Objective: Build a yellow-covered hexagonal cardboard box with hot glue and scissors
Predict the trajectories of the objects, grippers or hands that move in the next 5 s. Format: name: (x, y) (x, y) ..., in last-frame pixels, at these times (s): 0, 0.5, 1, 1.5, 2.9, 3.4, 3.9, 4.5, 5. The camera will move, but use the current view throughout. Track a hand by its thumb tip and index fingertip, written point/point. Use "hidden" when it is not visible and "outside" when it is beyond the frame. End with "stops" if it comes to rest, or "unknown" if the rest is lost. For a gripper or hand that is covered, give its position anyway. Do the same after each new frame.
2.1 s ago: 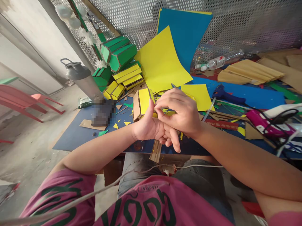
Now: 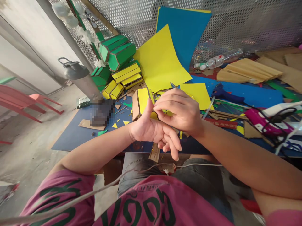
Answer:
left hand: (163, 103)/(174, 150) (160, 101)/(176, 148) (154, 98)/(175, 152) (152, 99)/(178, 150) (156, 100)/(180, 148) (156, 100)/(180, 149) (156, 100)/(178, 151) (160, 101)/(181, 150) (154, 99)/(180, 151)

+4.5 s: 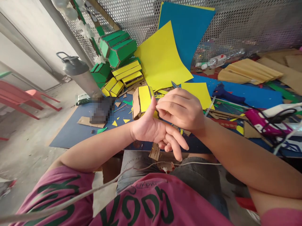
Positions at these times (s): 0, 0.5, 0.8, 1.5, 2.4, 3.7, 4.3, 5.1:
left hand: (161, 99)/(182, 149) (155, 97)/(181, 150) (151, 97)/(183, 149) (158, 97)/(181, 146) (170, 114)/(156, 128) (155, 95)/(151, 94) (153, 94)/(151, 96) (150, 94)/(152, 95)
right hand: (160, 108)/(155, 109) (161, 106)/(157, 109) (159, 107)/(155, 109) (161, 105)/(157, 109) (178, 86)/(175, 104) (210, 98)/(148, 91) (164, 136)/(151, 87) (150, 128)/(153, 83)

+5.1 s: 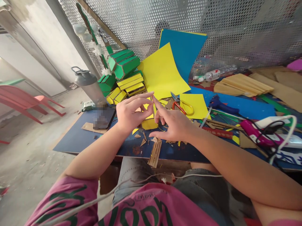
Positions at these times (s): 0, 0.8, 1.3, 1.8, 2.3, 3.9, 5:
yellow-covered hexagonal cardboard box: (149, 117) (149, 117) (149, 117) (146, 111) (152, 98) (149, 98) (149, 98)
small yellow paper sheet: (194, 105) (194, 105) (194, 105) (194, 105) (194, 105) (190, 105) (195, 99)
left hand: (150, 104)/(151, 105) (150, 103)/(152, 105) (147, 101)/(147, 101) unknown
right hand: (149, 135)/(152, 95) (150, 140)/(151, 96) (156, 123)/(152, 98) (158, 117)/(152, 104) (169, 104)/(162, 95) (181, 100)/(189, 95) (193, 85)/(194, 84)

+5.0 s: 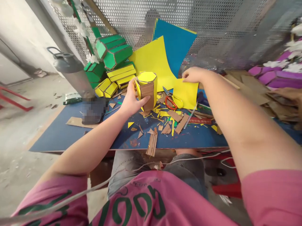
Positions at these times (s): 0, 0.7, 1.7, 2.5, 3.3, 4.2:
yellow-covered hexagonal cardboard box: (147, 91) (145, 94) (138, 88) (142, 86) stops
small yellow paper sheet: (185, 94) (160, 94) (156, 90) (162, 83) stops
left hand: (150, 99)/(140, 78) (147, 97)/(142, 73) (147, 95)/(135, 70) (149, 98)/(144, 80) (149, 99)/(143, 78) (151, 97)/(146, 83)
right hand: (183, 81)/(184, 80) (159, 78)/(156, 74) (153, 103)/(153, 94) (157, 93)/(160, 83) (159, 95)/(162, 86) (160, 96)/(160, 84)

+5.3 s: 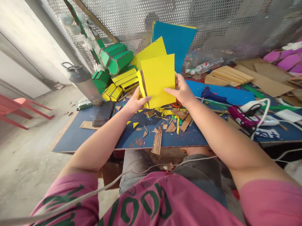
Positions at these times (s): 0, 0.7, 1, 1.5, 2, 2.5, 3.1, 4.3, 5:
yellow-covered hexagonal cardboard box: (142, 87) (147, 87) (148, 87) (148, 87) (148, 87) (146, 87) (145, 85) (145, 86) (143, 92)
small yellow paper sheet: (159, 81) (165, 81) (165, 80) (166, 78) (165, 79) (163, 80) (164, 80) (163, 80) (155, 83)
left hand: (152, 97)/(146, 84) (156, 103)/(145, 80) (158, 103)/(147, 79) (159, 103)/(147, 80) (158, 102)/(149, 83) (157, 101)/(149, 84) (157, 100)/(145, 81) (157, 98)/(147, 83) (151, 94)/(150, 92)
right hand: (163, 89)/(167, 73) (164, 85)/(176, 63) (157, 92)/(178, 62) (159, 91)/(180, 62) (160, 89)/(181, 63) (157, 92)/(178, 62) (155, 97)/(180, 63) (156, 95)/(180, 64) (155, 101)/(166, 70)

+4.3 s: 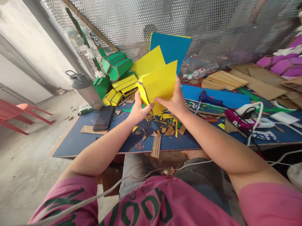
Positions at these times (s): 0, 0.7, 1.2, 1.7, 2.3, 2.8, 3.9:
yellow-covered hexagonal cardboard box: (143, 92) (142, 97) (142, 96) (140, 92) (139, 87) (137, 79) (160, 81)
small yellow paper sheet: (161, 85) (153, 88) (153, 88) (152, 86) (155, 79) (155, 75) (167, 90)
left hand: (155, 103)/(145, 88) (150, 99)/(149, 97) (149, 98)/(148, 96) (151, 99)/(142, 89) (152, 100)/(137, 86) (152, 98)/(130, 82) (155, 107)/(148, 91)
right hand: (154, 100)/(176, 71) (153, 105)/(163, 76) (154, 105)/(164, 74) (155, 102)/(162, 79) (155, 100)/(153, 96) (152, 103)/(149, 93) (153, 99)/(172, 73)

